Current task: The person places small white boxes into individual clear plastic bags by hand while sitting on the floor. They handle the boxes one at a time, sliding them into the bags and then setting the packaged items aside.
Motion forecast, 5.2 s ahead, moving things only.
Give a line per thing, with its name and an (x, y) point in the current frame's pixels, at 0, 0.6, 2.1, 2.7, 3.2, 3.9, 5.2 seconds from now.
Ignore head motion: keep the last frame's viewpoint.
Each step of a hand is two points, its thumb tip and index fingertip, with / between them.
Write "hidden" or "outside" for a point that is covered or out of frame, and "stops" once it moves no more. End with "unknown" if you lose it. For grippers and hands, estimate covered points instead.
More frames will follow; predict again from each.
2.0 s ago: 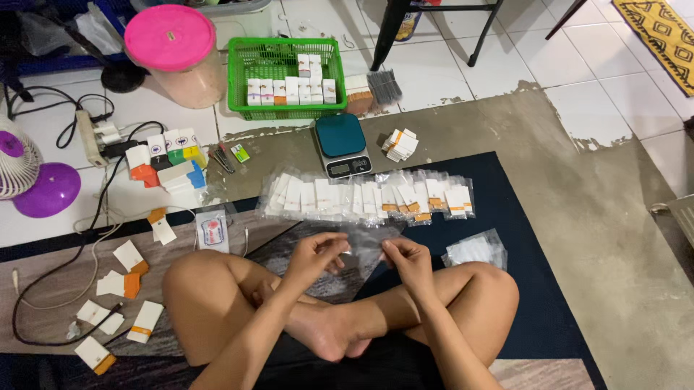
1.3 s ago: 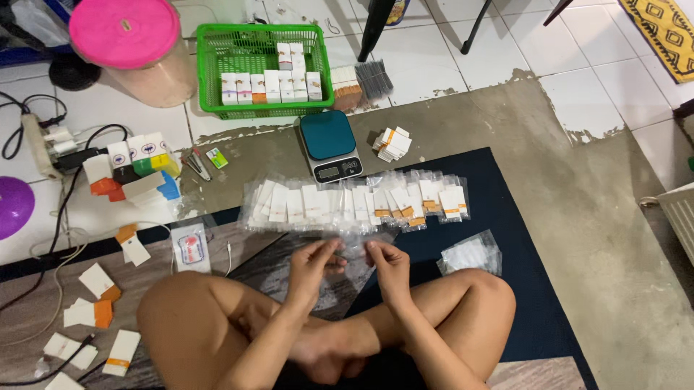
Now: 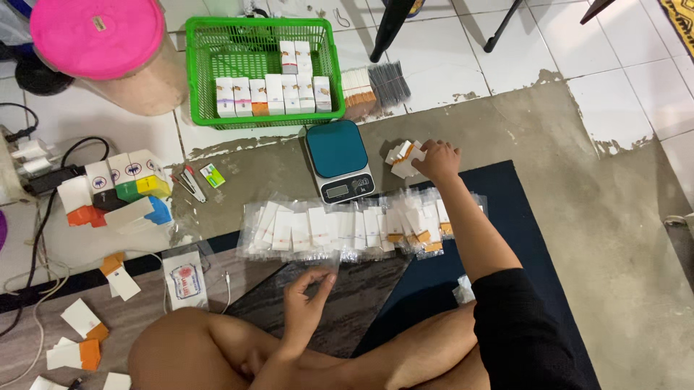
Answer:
clear plastic bag: (318, 270) (316, 268) (402, 374) (400, 378) (391, 389) (464, 299) (470, 226)
small white box with orange band: (414, 155) (413, 156) (420, 373) (401, 388) outside (465, 300) (469, 227)
left hand: (332, 277)/(337, 273) (330, 276)/(335, 274) (402, 380)/(399, 367) (395, 346)/(393, 342) (406, 346)/(405, 341) (436, 339)/(429, 315) (445, 382)/(433, 342)
right hand: (413, 161)/(423, 151) (414, 161)/(422, 152) (422, 369)/(421, 356) (419, 370)/(420, 365) (411, 375)/(406, 367) (465, 296)/(471, 284) (512, 292)/(519, 291)

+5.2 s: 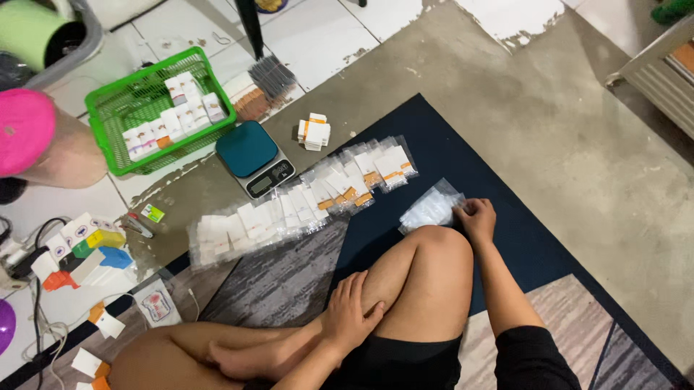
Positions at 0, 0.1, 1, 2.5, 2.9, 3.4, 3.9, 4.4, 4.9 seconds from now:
clear plastic bag: (445, 204) (448, 203) (445, 205) (291, 261) (283, 262) (277, 276) (267, 268) (260, 262) (263, 288)
small white box with orange band: (317, 132) (317, 132) (317, 132) (317, 132) (317, 132) (313, 132) (305, 158) (293, 200) (301, 212)
left hand: (381, 301)/(366, 273) (379, 302)/(366, 272) (357, 286)/(356, 274) (289, 265)/(287, 259) (272, 248)/(274, 248) (278, 263)/(281, 268) (261, 255)/(269, 257) (247, 246)/(256, 244) (245, 266)/(254, 262)
right hand: (455, 207)/(462, 203) (461, 203)/(466, 202) (454, 186)/(455, 187) (287, 259)/(289, 264) (316, 158)/(312, 154) (320, 130)/(304, 127) (320, 130)/(323, 127) (283, 203)/(291, 198) (286, 213)/(297, 211)

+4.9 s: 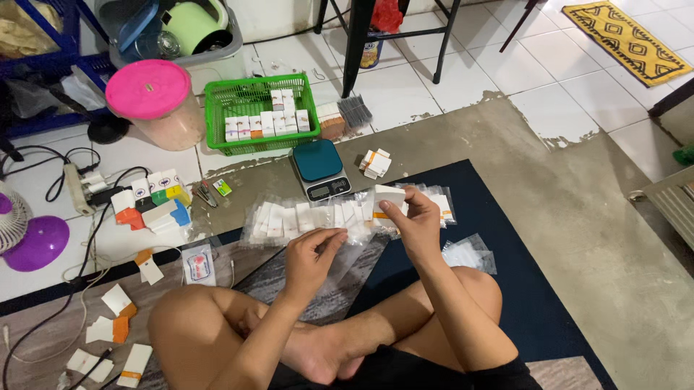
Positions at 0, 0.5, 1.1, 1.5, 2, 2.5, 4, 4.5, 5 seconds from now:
clear plastic bag: (345, 256) (352, 268) (351, 276) (352, 276) (354, 273) (357, 259) (376, 252) (374, 261) (379, 248)
small white box with orange band: (388, 206) (380, 207) (395, 226) (392, 231) (381, 236) (375, 239) (377, 253) (375, 261) (376, 249)
left hand: (342, 230)/(346, 231) (352, 240)/(355, 238) (359, 260)/(360, 250) (358, 260)/(360, 250) (370, 260)/(364, 254) (362, 246)/(360, 240) (371, 281)/(370, 233) (375, 278)/(366, 250) (371, 255)/(367, 247)
right hand: (379, 202)/(388, 203) (371, 207)/(381, 206) (385, 217)/(395, 216) (380, 223)/(388, 219) (373, 233)/(386, 238) (368, 239)/(373, 239) (387, 258)/(383, 240) (386, 260)/(381, 247) (398, 251)/(398, 241)

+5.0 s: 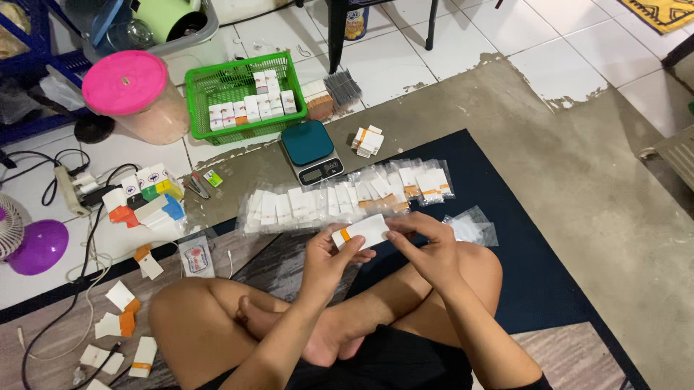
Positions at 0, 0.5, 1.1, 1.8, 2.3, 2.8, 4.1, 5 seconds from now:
clear plastic bag: (362, 233) (377, 231) (415, 225) (438, 187) (433, 181) stops
small white box with orange band: (361, 233) (375, 233) (413, 228) (438, 187) (433, 182) stops
clear plastic bag: hidden hidden hidden hidden hidden (474, 233) (370, 272) (330, 269)
left hand: (360, 239)/(356, 230) (369, 229)/(367, 225) (395, 228)/(395, 226) (437, 278)/(435, 252) (438, 278)/(436, 251) (432, 278)/(432, 254) (351, 259)/(356, 253) (303, 266)/(312, 268)
right hand: (384, 234)/(384, 224) (397, 224)/(403, 204) (412, 231)/(409, 220) (441, 184)/(443, 184) (459, 187)/(466, 181) (489, 238)/(489, 237) (382, 273)/(379, 248) (350, 260)/(349, 260)

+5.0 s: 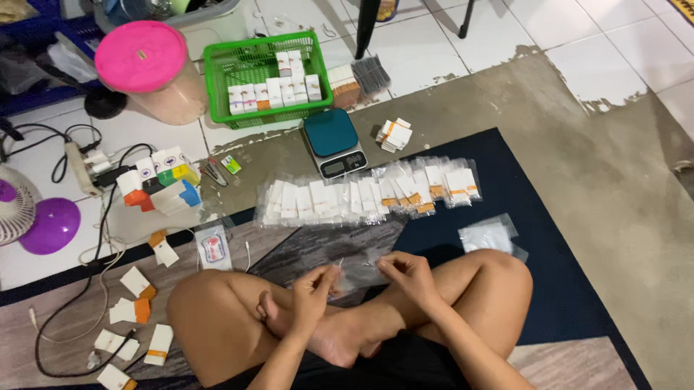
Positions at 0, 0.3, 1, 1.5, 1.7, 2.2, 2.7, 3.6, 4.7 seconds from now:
clear plastic bag: (359, 273) (353, 270) (329, 265) (337, 250) (336, 251) (335, 243) (359, 266) (368, 243) (376, 247)
small white box with orange band: (397, 134) (397, 134) (397, 134) (398, 133) (398, 134) (390, 193) (383, 247) (373, 240) (377, 247)
left hand: (333, 269)/(341, 271) (325, 264)/(337, 267) (339, 243)/(342, 242) (339, 236)/(344, 240) (337, 236)/(341, 240) (336, 228)/(335, 223) (358, 264)/(354, 254) (362, 249)/(365, 251) (375, 230)/(366, 212)
right hand: (380, 265)/(378, 265) (383, 254)/(377, 258) (400, 152)/(400, 149) (394, 140)/(398, 125) (395, 140)/(398, 129) (379, 204)/(380, 194) (391, 250)/(393, 244) (395, 227)/(395, 215) (390, 244)/(389, 239)

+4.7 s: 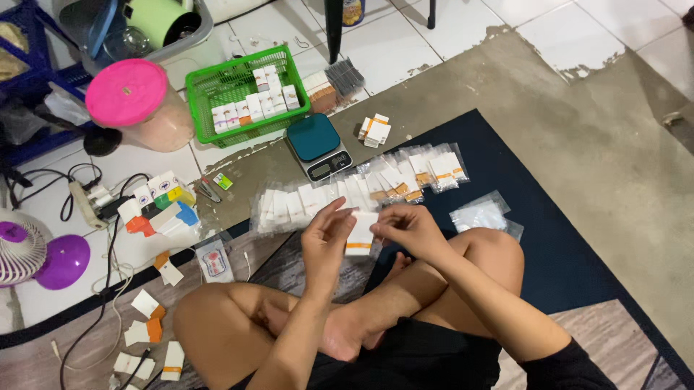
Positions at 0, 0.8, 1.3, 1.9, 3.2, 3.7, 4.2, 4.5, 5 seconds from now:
clear plastic bag: (361, 234) (423, 222) (475, 174) (457, 167) stops
small white box with orange band: (361, 233) (428, 222) (478, 174) (461, 165) (457, 164) (457, 164) (457, 164) (457, 164) hidden
clear plastic bag: hidden hidden hidden hidden (464, 234) (398, 233) (356, 238) (336, 236) (330, 230)
left hand: (354, 216)/(344, 200) (416, 225)/(414, 221) (439, 268)/(433, 244) (439, 262)/(432, 240) (437, 248)/(426, 225) (373, 228)/(378, 240) (327, 231)/(326, 220) (334, 226)/(338, 224) (329, 226)/(334, 227)
right hand: (372, 228)/(371, 223) (420, 222)/(422, 214) (476, 173)/(479, 168) (476, 167)/(479, 160) (463, 222)/(458, 217) (412, 224)/(416, 241) (374, 232)/(375, 235) (348, 216)/(346, 215) (383, 129)/(367, 124)

